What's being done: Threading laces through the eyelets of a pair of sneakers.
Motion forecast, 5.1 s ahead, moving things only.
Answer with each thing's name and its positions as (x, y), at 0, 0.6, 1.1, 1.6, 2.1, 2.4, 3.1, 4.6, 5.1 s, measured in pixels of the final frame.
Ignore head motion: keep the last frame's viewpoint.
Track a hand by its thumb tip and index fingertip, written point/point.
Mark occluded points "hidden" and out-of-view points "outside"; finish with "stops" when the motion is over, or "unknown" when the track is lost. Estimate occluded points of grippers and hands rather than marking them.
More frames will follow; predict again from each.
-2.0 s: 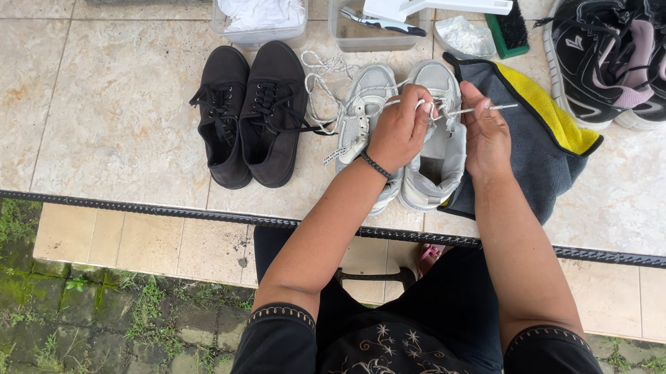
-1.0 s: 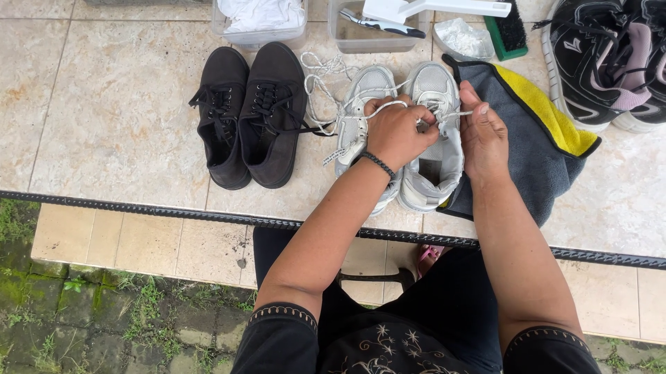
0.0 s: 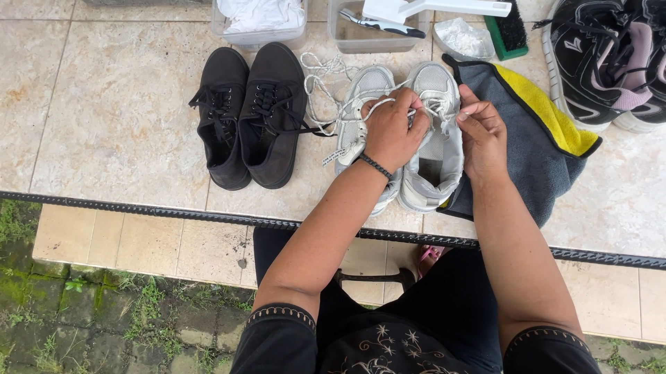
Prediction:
left hand: (424, 112)/(418, 110) (419, 108)/(413, 106) (416, 108)/(411, 106) (408, 101)/(406, 100) (406, 91)/(404, 86) (409, 89)/(410, 80) (405, 121)/(407, 63) (420, 123)/(429, 78) (394, 103)/(400, 74)
right hand: (456, 116)/(460, 112) (450, 116)/(454, 116) (448, 115)/(452, 116) (460, 114)/(446, 109) (458, 136)/(444, 100) (454, 135)/(442, 106) (436, 137)/(437, 122) (459, 115)/(458, 92) (467, 103)/(474, 107)

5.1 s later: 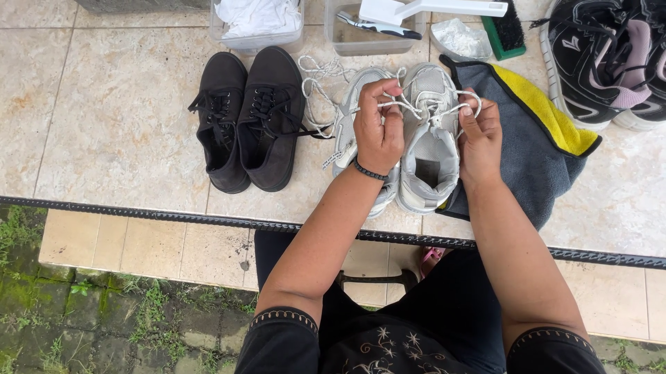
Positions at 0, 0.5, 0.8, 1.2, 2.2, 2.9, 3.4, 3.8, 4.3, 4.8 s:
left hand: (391, 107)/(395, 78) (404, 99)/(398, 76) (405, 97)/(396, 74) (395, 94)/(396, 72) (394, 96)/(396, 73) (392, 95)/(394, 73) (398, 94)/(401, 70) (397, 97)/(401, 73) (396, 96)/(402, 73) (395, 112)/(405, 74)
right hand: (463, 106)/(471, 110) (442, 116)/(444, 106) (457, 110)/(453, 110) (484, 102)/(480, 103) (429, 126)/(433, 119) (481, 106)/(471, 115) (448, 116)/(454, 109) (440, 120)/(438, 118) (495, 103)/(478, 115) (444, 132)/(437, 119)

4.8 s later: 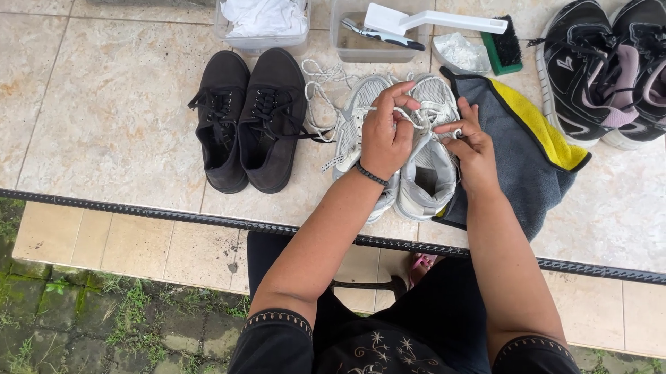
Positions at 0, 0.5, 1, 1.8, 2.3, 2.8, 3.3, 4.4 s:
left hand: (401, 119)/(414, 82) (405, 116)/(413, 84) (405, 116)/(414, 85) (409, 115)/(415, 85) (418, 120)/(424, 113) (417, 119)/(424, 112) (418, 124)/(425, 114) (418, 129)/(424, 124)
right hand: (445, 141)/(439, 127) (431, 141)/(432, 137) (424, 146)/(431, 138) (476, 122)/(479, 124) (437, 133)/(442, 123) (457, 122)/(454, 124) (474, 123)/(479, 120) (463, 122)/(461, 125)

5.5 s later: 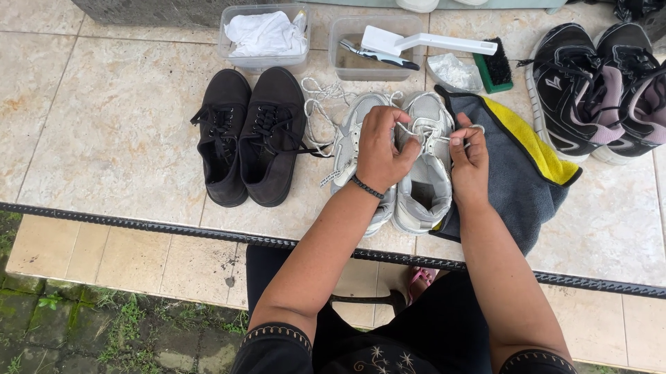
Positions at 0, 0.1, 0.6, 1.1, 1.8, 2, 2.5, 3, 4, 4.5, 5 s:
left hand: (413, 139)/(408, 123) (404, 129)/(396, 111) (390, 122)/(398, 100) (389, 128)/(414, 113) (412, 136)/(419, 125) (411, 139)/(417, 126) (424, 142)/(420, 125) (431, 144)/(416, 124) (415, 131)/(412, 129) (425, 138)/(414, 123) (410, 139)/(406, 131)
right hand: (453, 137)/(452, 138) (457, 136)/(456, 137) (438, 142)/(448, 131) (448, 138)/(456, 132) (433, 145)/(443, 140) (435, 144)/(443, 139) (431, 137)/(438, 124) (439, 125)/(443, 123) (434, 138)/(439, 135) (432, 127)/(434, 125) (433, 130)/(436, 124)

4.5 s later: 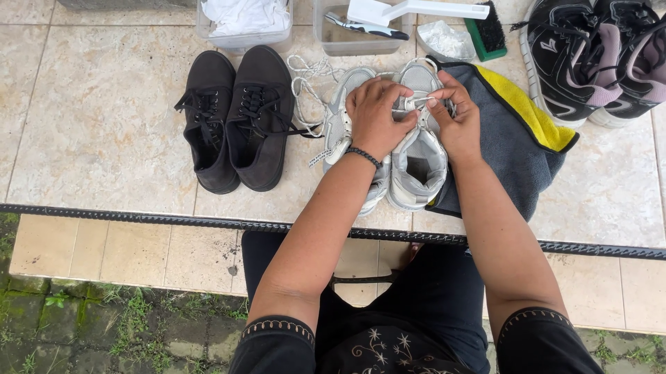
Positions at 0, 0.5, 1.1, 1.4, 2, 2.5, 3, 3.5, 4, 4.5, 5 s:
left hand: (420, 112)/(408, 96) (404, 113)/(400, 105) (421, 129)/(418, 118) (423, 130)/(411, 115) (418, 132)/(405, 116) (419, 131)/(407, 114) (414, 133)/(405, 116) stops
right hand: (427, 99)/(430, 97) (429, 102)/(432, 96) (436, 100)/(437, 103) (436, 101)/(436, 103) (435, 101)/(435, 101) (431, 100)/(437, 96) (433, 98)/(437, 96) (435, 101)/(438, 97) (437, 99)/(444, 93) (442, 95)/(450, 91) (444, 93)/(453, 89)

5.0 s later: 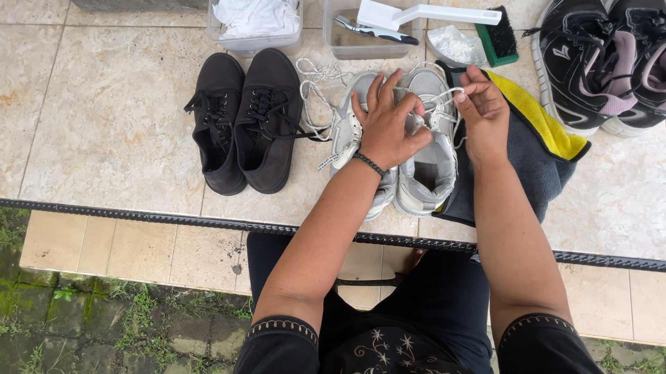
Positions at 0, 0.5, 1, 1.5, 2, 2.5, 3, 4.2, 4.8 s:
left hand: (422, 135)/(415, 121) (403, 116)/(412, 88) (409, 110)/(411, 106) (384, 100)/(387, 89) (403, 103)/(408, 82) (396, 93)/(406, 82) (363, 97)/(365, 95) (415, 122)/(410, 121) (413, 121)/(410, 119)
right hand: (455, 98)/(464, 94) (461, 92)/(463, 95) (438, 105)/(442, 100) (444, 101)/(447, 101) (473, 89)/(474, 91) (439, 109)/(445, 94) (437, 109)/(443, 97) (469, 90)/(472, 93) (445, 105)/(444, 101)

